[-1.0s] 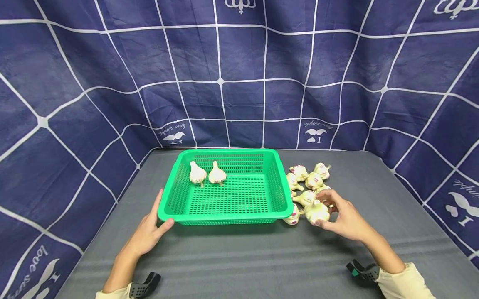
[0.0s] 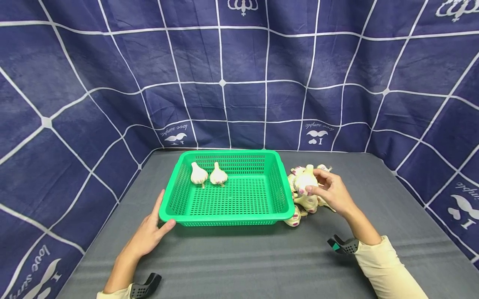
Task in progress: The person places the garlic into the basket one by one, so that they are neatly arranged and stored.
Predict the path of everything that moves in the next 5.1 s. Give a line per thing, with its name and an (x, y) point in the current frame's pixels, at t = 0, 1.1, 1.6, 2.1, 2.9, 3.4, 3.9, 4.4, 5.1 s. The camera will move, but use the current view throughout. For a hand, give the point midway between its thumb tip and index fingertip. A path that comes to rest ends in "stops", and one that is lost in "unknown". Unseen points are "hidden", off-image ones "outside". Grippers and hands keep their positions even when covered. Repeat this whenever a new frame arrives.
white garlic bulb: (305, 182) (280, 169) (270, 165) (260, 159) (240, 164) (233, 165) (233, 169) (234, 174) (234, 175)
right hand: (306, 182) (275, 168) (261, 166) (257, 163) (236, 164) (227, 165) (229, 171) (233, 175) (232, 174)

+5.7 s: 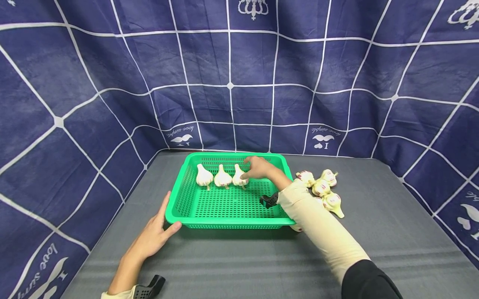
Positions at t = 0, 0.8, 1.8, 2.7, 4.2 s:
right hand: (239, 171) (251, 167) (263, 179) (287, 195) (294, 221)

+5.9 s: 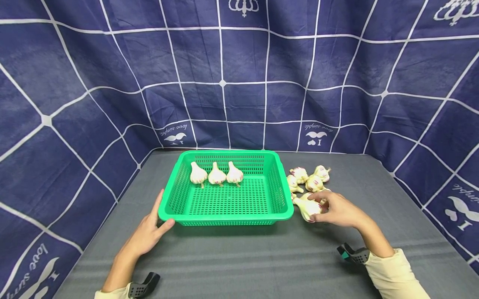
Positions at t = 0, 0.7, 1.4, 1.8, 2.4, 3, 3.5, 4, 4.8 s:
white garlic bulb: (311, 210) (317, 195) (310, 187) (302, 180) (290, 170) (280, 165) (269, 161) (257, 154) (244, 158)
right hand: (309, 211) (317, 198) (309, 191) (303, 184) (292, 174) (281, 168) (269, 164) (257, 158) (243, 160)

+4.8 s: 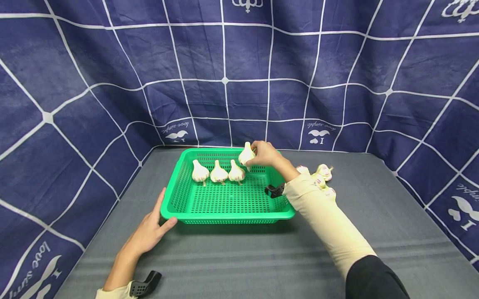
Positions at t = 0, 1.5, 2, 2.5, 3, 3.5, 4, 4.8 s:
white garlic bulb: (247, 156) (252, 171) stops
right hand: (246, 158) (252, 176) (252, 174) (253, 169) (257, 161) (265, 159) (275, 161) (302, 176)

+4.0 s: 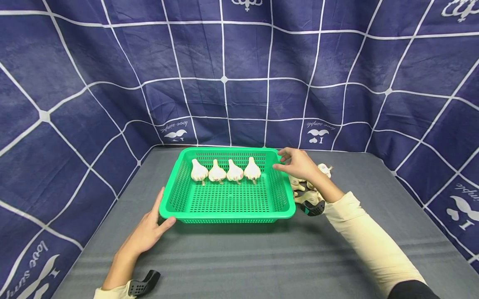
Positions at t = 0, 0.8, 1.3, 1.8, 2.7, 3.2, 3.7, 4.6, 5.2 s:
white garlic bulb: (327, 195) (327, 195) (327, 195) (327, 195) (327, 195) (333, 187) (328, 181) (310, 169) (297, 165)
right hand: (275, 161) (301, 175) (319, 178) (326, 187) (326, 195) (330, 186) (323, 179) (307, 169) (293, 165)

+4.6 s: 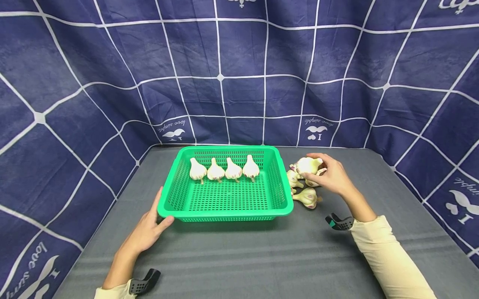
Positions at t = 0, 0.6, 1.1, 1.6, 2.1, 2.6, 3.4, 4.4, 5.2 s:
white garlic bulb: (307, 166) (294, 162) (281, 164) (270, 163) (259, 164) (246, 159) (223, 163) (200, 176) (197, 185)
right hand: (305, 166) (291, 162) (278, 167) (268, 166) (259, 170) (246, 166) (223, 168) (200, 179) (195, 187)

